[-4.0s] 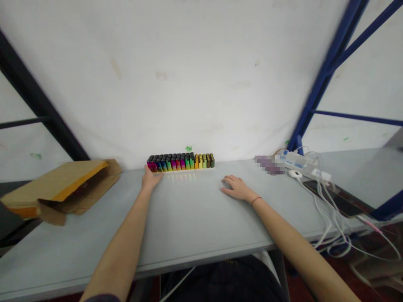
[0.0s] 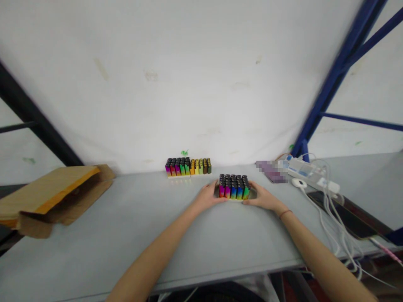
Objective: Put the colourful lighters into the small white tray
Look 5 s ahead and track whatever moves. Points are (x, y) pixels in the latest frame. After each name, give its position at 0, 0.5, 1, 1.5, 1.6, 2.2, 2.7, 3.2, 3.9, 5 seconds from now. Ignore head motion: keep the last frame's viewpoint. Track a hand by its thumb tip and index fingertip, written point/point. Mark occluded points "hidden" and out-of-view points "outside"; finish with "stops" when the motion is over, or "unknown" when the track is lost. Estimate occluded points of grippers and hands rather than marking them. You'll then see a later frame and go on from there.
small white perforated tray: (234, 200) (231, 178) (229, 172) (228, 174) (229, 173) (229, 171) (232, 173) (234, 176) (239, 184) (236, 183)
bunch of rainbow-coloured lighters: (234, 186) (230, 169) (226, 162) (221, 164) stops
left hand: (227, 201)/(223, 180) (226, 176)/(221, 175) (221, 175)/(220, 174) (219, 176)/(219, 172) (220, 176)/(220, 172) (222, 176)/(219, 168) (225, 178)/(221, 172) (226, 183)/(225, 179) (228, 193)/(229, 186) (229, 187)/(230, 180)
right hand: (244, 203)/(243, 183) (239, 177)/(237, 176) (236, 170)/(235, 174) (235, 172)/(238, 176) (237, 171)/(239, 176) (237, 168)/(238, 172) (237, 173)/(239, 172) (240, 177)/(241, 176) (246, 181)/(244, 181) (246, 195)/(240, 183)

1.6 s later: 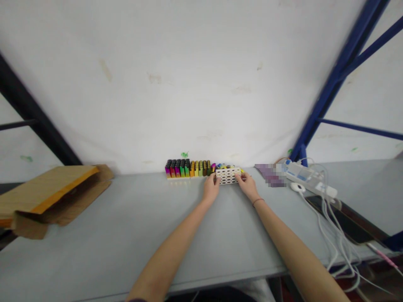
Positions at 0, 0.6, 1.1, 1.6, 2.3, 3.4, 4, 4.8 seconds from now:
small white perforated tray: (228, 176) (228, 174) (231, 176) (234, 179) (238, 187) (235, 185) (236, 189) (237, 194)
left hand: (219, 178)/(219, 174) (221, 178)/(219, 171) (224, 180)/(221, 174) (225, 186)/(224, 181) (227, 196)/(228, 189) (228, 190)/(229, 183) (227, 195)/(230, 187) (228, 199)/(232, 195)
right hand: (236, 174)/(238, 179) (236, 171)/(238, 175) (236, 176)/(239, 175) (239, 180)/(240, 179) (245, 184)/(243, 184) (245, 198)/(239, 186) (241, 169)/(237, 168) (241, 166)/(242, 168)

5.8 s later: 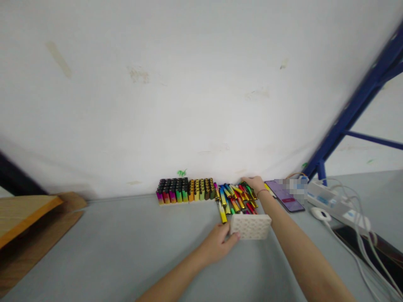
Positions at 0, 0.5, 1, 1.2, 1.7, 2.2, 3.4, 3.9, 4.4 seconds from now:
small white perforated tray: (250, 226) (251, 225) (254, 238) (250, 244) (244, 254) (198, 245) (140, 201) (138, 203) (138, 203)
bunch of rainbow-coloured lighters: (237, 198) (242, 198) (241, 202) (239, 203) (239, 202) (243, 207) stops
left hand: (239, 235)/(242, 227) (240, 234)/(243, 223) (236, 243)/(238, 234) (232, 247)/(235, 238) (223, 254)/(228, 243) (179, 242)/(190, 234) (146, 207)/(151, 204) (162, 210)/(167, 202) (156, 203)/(157, 194)
right hand: (242, 178)/(245, 183) (268, 201)/(272, 204) (258, 199)/(257, 192) (251, 194)/(249, 185) (238, 202)/(235, 196) (228, 204)/(226, 199) (188, 249)/(186, 234) (189, 250)/(186, 234) (192, 209)/(193, 193)

